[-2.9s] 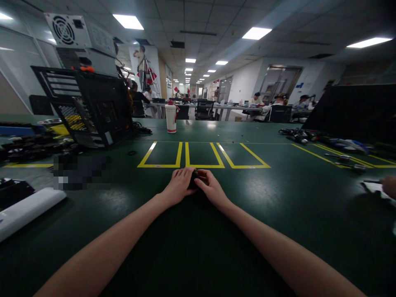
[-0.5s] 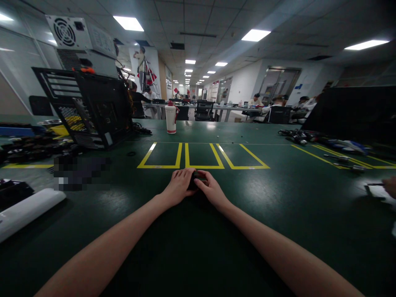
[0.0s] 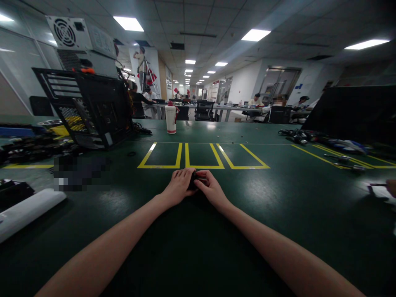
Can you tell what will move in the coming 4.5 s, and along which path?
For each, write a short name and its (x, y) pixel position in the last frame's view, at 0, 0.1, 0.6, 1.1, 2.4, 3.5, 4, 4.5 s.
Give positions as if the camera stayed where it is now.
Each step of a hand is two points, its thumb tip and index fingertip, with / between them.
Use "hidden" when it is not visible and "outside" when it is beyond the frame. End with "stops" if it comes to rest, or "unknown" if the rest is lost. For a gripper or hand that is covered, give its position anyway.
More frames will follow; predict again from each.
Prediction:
black computer mouse: (192, 182) (192, 182) (192, 183) (189, 180) (184, 177) hidden hidden hidden
black computer mouse: (200, 181) (200, 181) (200, 181) (201, 181) (204, 185) hidden (147, 291) (181, 269)
left hand: (194, 189)/(197, 172) (194, 189)/(197, 172) (195, 189)/(197, 173) (192, 187)/(192, 170) (189, 184)/(189, 174) unknown
right hand: (196, 181)/(196, 174) (196, 181)/(196, 173) (197, 180)/(196, 173) (197, 182)/(198, 175) (201, 190)/(199, 177) outside/(100, 248) outside/(127, 266) (175, 288)/(164, 252)

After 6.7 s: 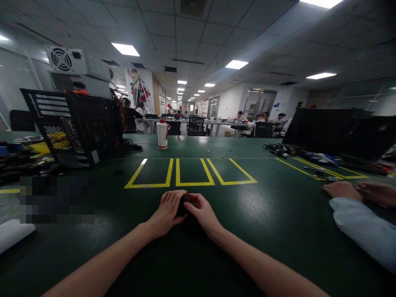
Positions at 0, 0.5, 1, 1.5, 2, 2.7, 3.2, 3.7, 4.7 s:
black computer mouse: (181, 207) (181, 206) (181, 205) (180, 206) (178, 208) (177, 216) stops
black computer mouse: (192, 205) (192, 204) (192, 204) (190, 206) (189, 207) (187, 214) stops
left hand: (183, 214)/(188, 194) (182, 213)/(187, 193) (182, 213)/(188, 193) (183, 215)/(187, 195) (182, 219)/(185, 197) (180, 226)/(184, 203) stops
right hand: (185, 204)/(185, 197) (186, 201)/(185, 198) (185, 207)/(186, 198) (185, 206)/(184, 200) (183, 207)/(182, 200) (181, 215)/(181, 206) (181, 215)/(181, 207) (182, 213)/(181, 208) (180, 220)/(181, 211)

